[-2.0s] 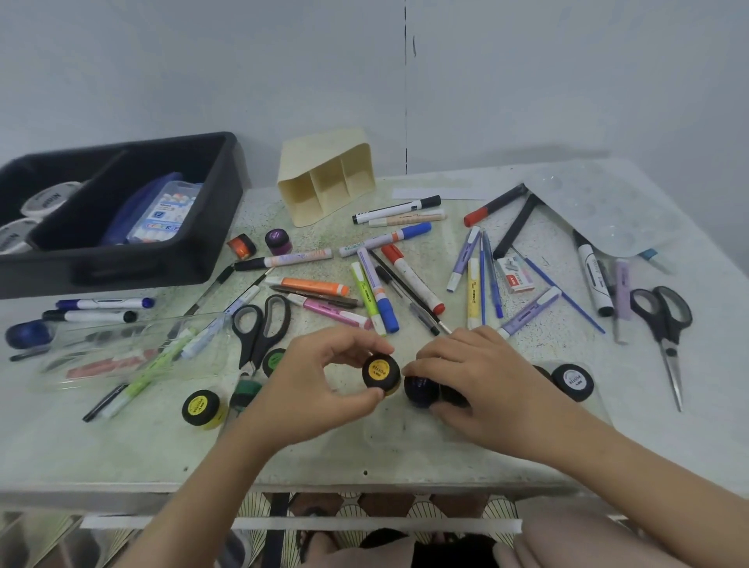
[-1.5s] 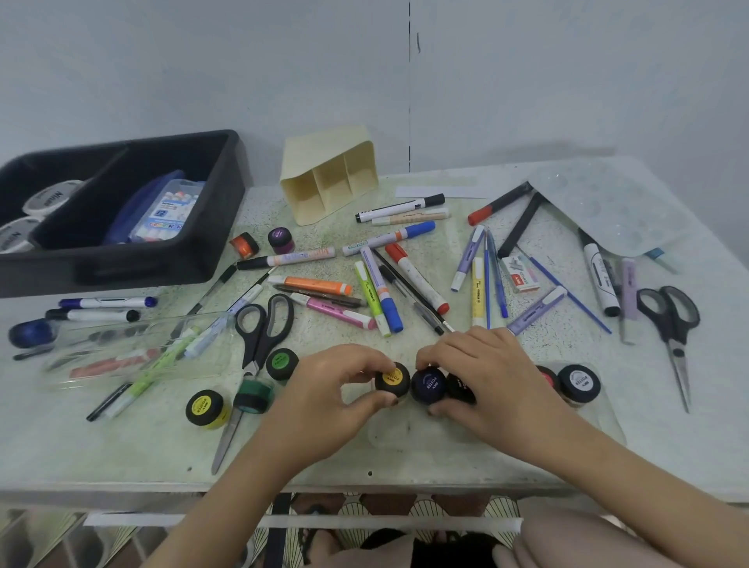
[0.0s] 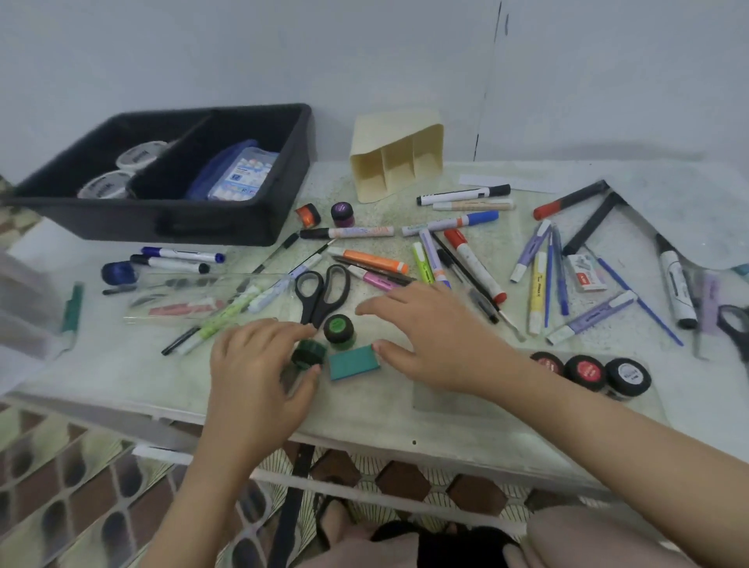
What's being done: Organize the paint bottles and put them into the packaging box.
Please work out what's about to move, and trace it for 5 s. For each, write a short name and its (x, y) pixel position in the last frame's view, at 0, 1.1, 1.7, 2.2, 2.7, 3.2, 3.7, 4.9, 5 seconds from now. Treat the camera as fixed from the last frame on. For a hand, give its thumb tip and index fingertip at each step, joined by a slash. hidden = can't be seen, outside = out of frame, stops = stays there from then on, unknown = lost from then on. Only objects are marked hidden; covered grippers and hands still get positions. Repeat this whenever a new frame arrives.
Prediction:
teal paint bottle: (308, 354) (369, 321) (430, 387) (431, 392) stops
green paint bottle: (338, 330) (471, 380) (477, 395) (479, 398) (468, 398) stops
lemon yellow paint bottle: (270, 358) (270, 358) (270, 358) (270, 358) (270, 358) (254, 345) (239, 332) (344, 326) (353, 328)
purple paint bottle: (342, 213) (342, 213) (342, 213) (342, 213) (342, 213) (342, 213) (342, 213) (497, 383) (508, 394)
left hand: (316, 366)/(314, 336) (382, 340)/(389, 302) (440, 405)/(454, 371) (439, 404)/(448, 373) (428, 408)/(445, 371) (314, 354)/(313, 329) (261, 342)/(255, 305) (356, 344)/(359, 301) (366, 344)/(369, 303)
right hand: (368, 338)/(352, 304) (476, 398)/(458, 357) (483, 409)/(462, 379) (488, 404)/(465, 376) (477, 399)/(442, 380) (411, 363)/(392, 350) (343, 239)/(336, 226) (498, 403)/(483, 363) (508, 415)/(496, 379)

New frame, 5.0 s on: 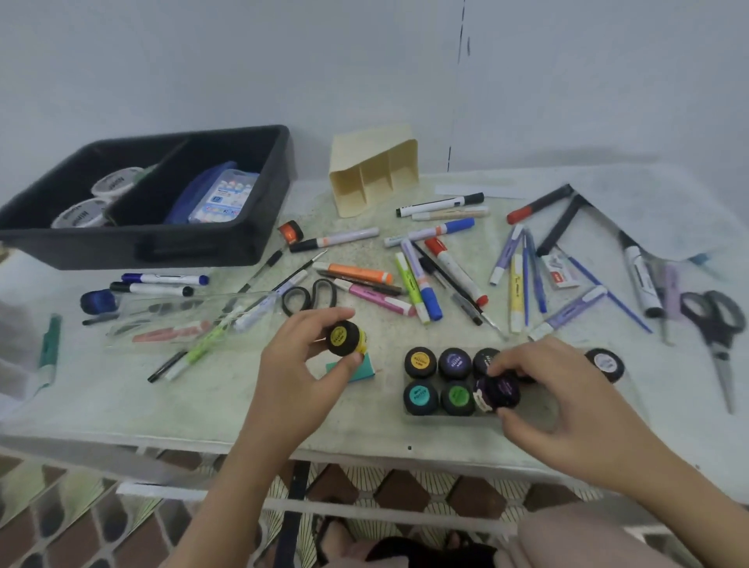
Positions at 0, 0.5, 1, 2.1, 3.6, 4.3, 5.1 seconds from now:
lemon yellow paint bottle: (345, 338) (371, 332) (393, 334) (558, 399) hidden hidden (534, 398)
purple paint bottle: (497, 391) (502, 399) (493, 401) (450, 387) stops
blue paint bottle: (99, 302) (99, 302) (99, 302) (99, 302) (99, 302) (95, 285) (468, 334)
orange paint bottle: (290, 232) (290, 232) (290, 232) (290, 232) (290, 232) (289, 236) (577, 355)
left hand: (358, 354)/(358, 313) (383, 349)/(385, 306) (403, 354)/(408, 300) (465, 424)/(452, 338) (141, 315)/(153, 296) (107, 286)/(92, 267) (469, 357)/(479, 317)
right hand: (499, 412)/(485, 378) (510, 413)/(491, 383) (498, 405)/(467, 385) (545, 415)/(531, 389) (297, 235)/(297, 205) (281, 242)/(283, 223) (583, 373)/(576, 332)

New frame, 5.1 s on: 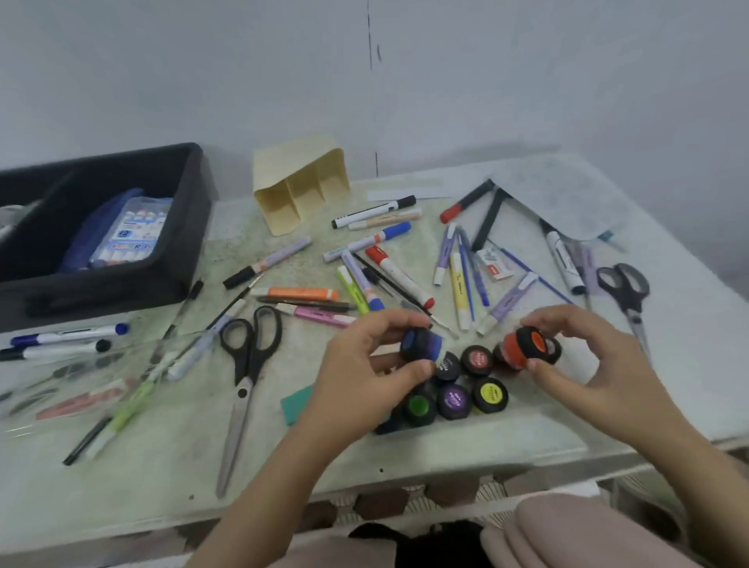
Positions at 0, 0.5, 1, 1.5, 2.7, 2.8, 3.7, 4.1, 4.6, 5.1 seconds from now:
blue paint bottle: (421, 344) (524, 379) (531, 386) (533, 387) (484, 386) stops
orange paint bottle: (523, 347) (569, 380) (569, 380) (561, 382) (518, 378) stops
clear plastic lid: (99, 382) (99, 382) (99, 382) (99, 382) (99, 382) (99, 382) (104, 389) (233, 425) (398, 395) (416, 390)
clear paint packaging box: (468, 389) (468, 389) (468, 389) (468, 389) (428, 384) (431, 382) (422, 391) stops
left hand: (426, 368)/(429, 327) (542, 398)/(540, 353) (543, 392)/(537, 363) (531, 389)/(543, 365) (392, 424)/(377, 344) (325, 387)/(319, 348) (53, 476)/(62, 446) (163, 397)/(157, 354) (334, 446)/(317, 352) (352, 449)/(329, 352)
right hand: (532, 364)/(519, 326) (576, 396)/(556, 359) (577, 398)/(553, 362) (572, 381)/(546, 344) (501, 407)/(477, 335) (483, 378)/(466, 330) (169, 413)/(158, 326) (309, 471)/(306, 360) (490, 435)/(458, 333) (502, 424)/(460, 330)

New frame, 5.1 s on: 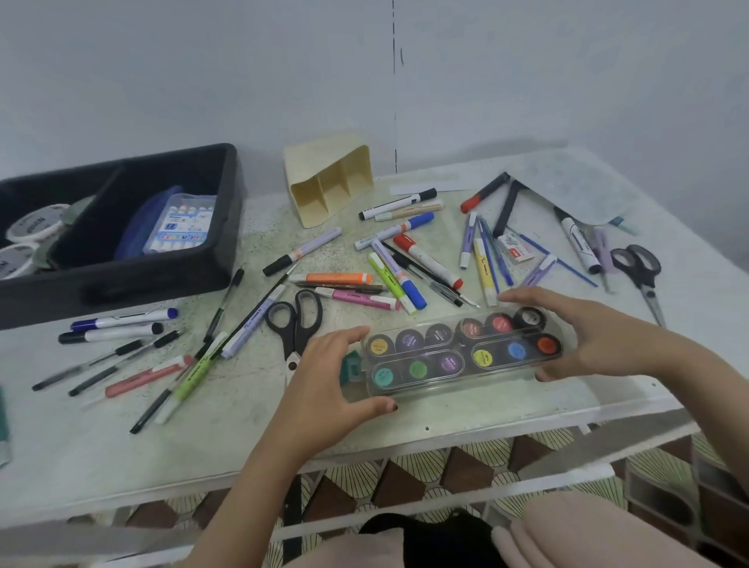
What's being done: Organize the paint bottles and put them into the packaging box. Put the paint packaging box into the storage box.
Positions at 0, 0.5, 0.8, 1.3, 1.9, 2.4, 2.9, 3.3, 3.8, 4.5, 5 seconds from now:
golden yellow paint bottle: (379, 345) (379, 345) (379, 345) (373, 332) (374, 331) (372, 335) (371, 343) (303, 300) (224, 185) (193, 151) (212, 166)
navy paint bottle: (410, 341) (410, 341) (410, 341) (403, 328) (402, 328) (402, 330) (405, 338) (340, 301) (237, 198) (187, 166) (206, 181)
teal paint bottle: (383, 377) (383, 377) (383, 377) (376, 362) (375, 361) (373, 368) (373, 380) (292, 333) (195, 192) (168, 157) (188, 164)
green paint bottle: (418, 370) (418, 370) (418, 370) (409, 355) (409, 355) (409, 359) (413, 372) (334, 332) (208, 206) (163, 172) (182, 180)
lemon yellow paint bottle: (482, 357) (482, 357) (482, 357) (472, 346) (472, 345) (472, 350) (485, 359) (415, 334) (241, 241) (157, 195) (172, 205)
purple paint bottle: (449, 363) (449, 363) (449, 363) (442, 349) (443, 349) (443, 353) (453, 363) (376, 330) (215, 219) (149, 181) hidden
blue paint bottle: (516, 350) (516, 350) (516, 350) (508, 340) (508, 338) (510, 341) (531, 350) (459, 330) (254, 258) (147, 209) (159, 214)
orange paint bottle: (547, 344) (547, 344) (547, 344) (535, 335) hidden hidden (562, 344) (499, 332) (280, 281) (150, 227) hidden
clear plastic lid: (461, 349) (462, 350) (462, 349) (454, 335) (454, 333) (456, 336) (469, 342) (397, 316) (248, 234) (170, 196) (184, 198)
clear paint packaging box: (462, 357) (462, 357) (463, 357) (455, 343) (456, 341) (456, 344) (471, 348) (399, 323) (248, 241) (171, 203) (184, 204)
left hand: (402, 406)/(375, 322) (381, 365)/(356, 335) (386, 365)/(363, 361) (367, 345)/(362, 335) (412, 365)/(365, 303) (426, 382)/(399, 306) (435, 387)/(395, 311) (342, 363)/(318, 271) (98, 264)/(83, 241) (76, 262)/(75, 246) (76, 260)/(77, 246)
right hand: (536, 381)/(494, 300) (543, 330)/(558, 318) (544, 339)/(557, 334) (541, 331)/(545, 317) (530, 327)/(550, 313) (491, 384)/(457, 293) (496, 353)/(440, 294) (435, 312)/(382, 283) (261, 230)/(238, 200) (163, 183)/(173, 158) (127, 219)/(170, 190)

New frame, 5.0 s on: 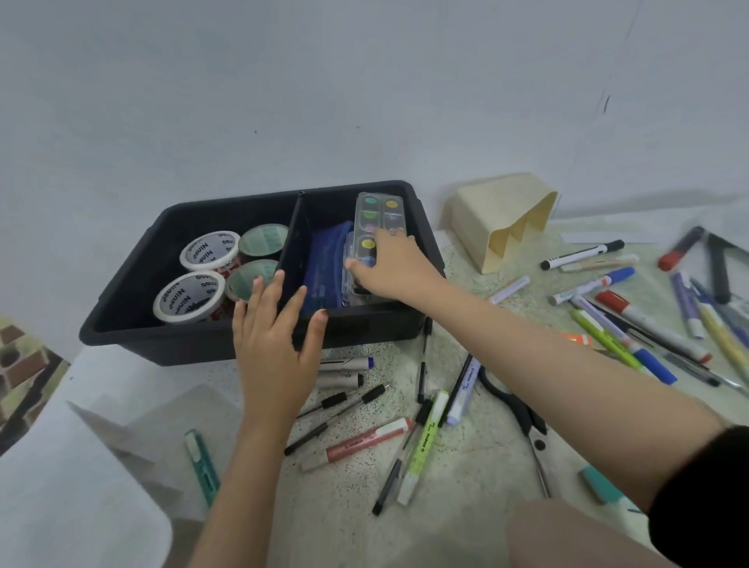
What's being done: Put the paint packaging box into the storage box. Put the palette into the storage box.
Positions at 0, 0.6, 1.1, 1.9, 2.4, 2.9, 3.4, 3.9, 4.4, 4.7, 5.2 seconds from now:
white paint palette: outside outside outside outside outside outside (621, 244) (538, 303) (407, 252) (373, 244) (368, 240)
left hand: (316, 307)/(300, 287) (318, 306)/(301, 287) (319, 308)/(308, 290) (600, 345)/(566, 315) (603, 352)/(559, 324) (578, 335)/(579, 305) (599, 211)/(577, 218) (530, 301)/(531, 256) (401, 264)/(367, 223) (354, 246)/(328, 221) (349, 229)/(327, 214)
right hand: (343, 261)/(371, 230) (358, 266)/(376, 232) (379, 266)/(388, 237) outside outside outside outside (670, 327)/(674, 312) (479, 272)/(477, 239) (421, 254)/(424, 233) (407, 251)/(412, 229)

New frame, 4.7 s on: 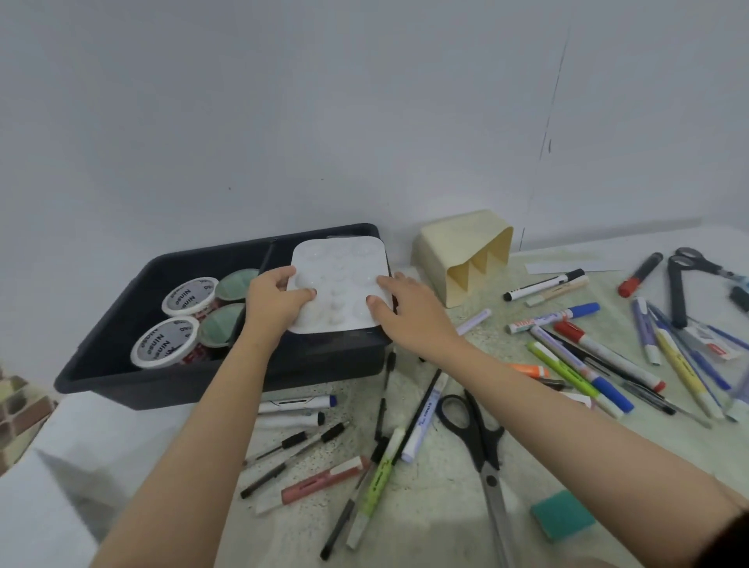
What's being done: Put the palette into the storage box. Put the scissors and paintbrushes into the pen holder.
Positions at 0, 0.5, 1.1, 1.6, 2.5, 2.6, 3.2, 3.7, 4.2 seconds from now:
white paint palette: (339, 283) (333, 280) (327, 285) (328, 286) (318, 285) stops
cream pen holder: (463, 255) (463, 255) (463, 255) (463, 255) (464, 255) (463, 254) (439, 243) (438, 249) (437, 250)
left hand: (313, 288)/(291, 265) (308, 273)/(290, 259) (310, 287)/(282, 263) (314, 286)/(283, 259) (404, 277)/(404, 253) (410, 255)/(411, 231) (420, 253)/(417, 259) (414, 255)/(391, 196) (414, 234)/(421, 211)
right hand: (371, 293)/(378, 273) (358, 292)/(368, 270) (359, 305)/(364, 278) (357, 306)/(367, 279) (454, 261)/(468, 235) (450, 263)/(468, 233) (430, 280)/(448, 247) (471, 264)/(472, 245) (471, 262)/(469, 231)

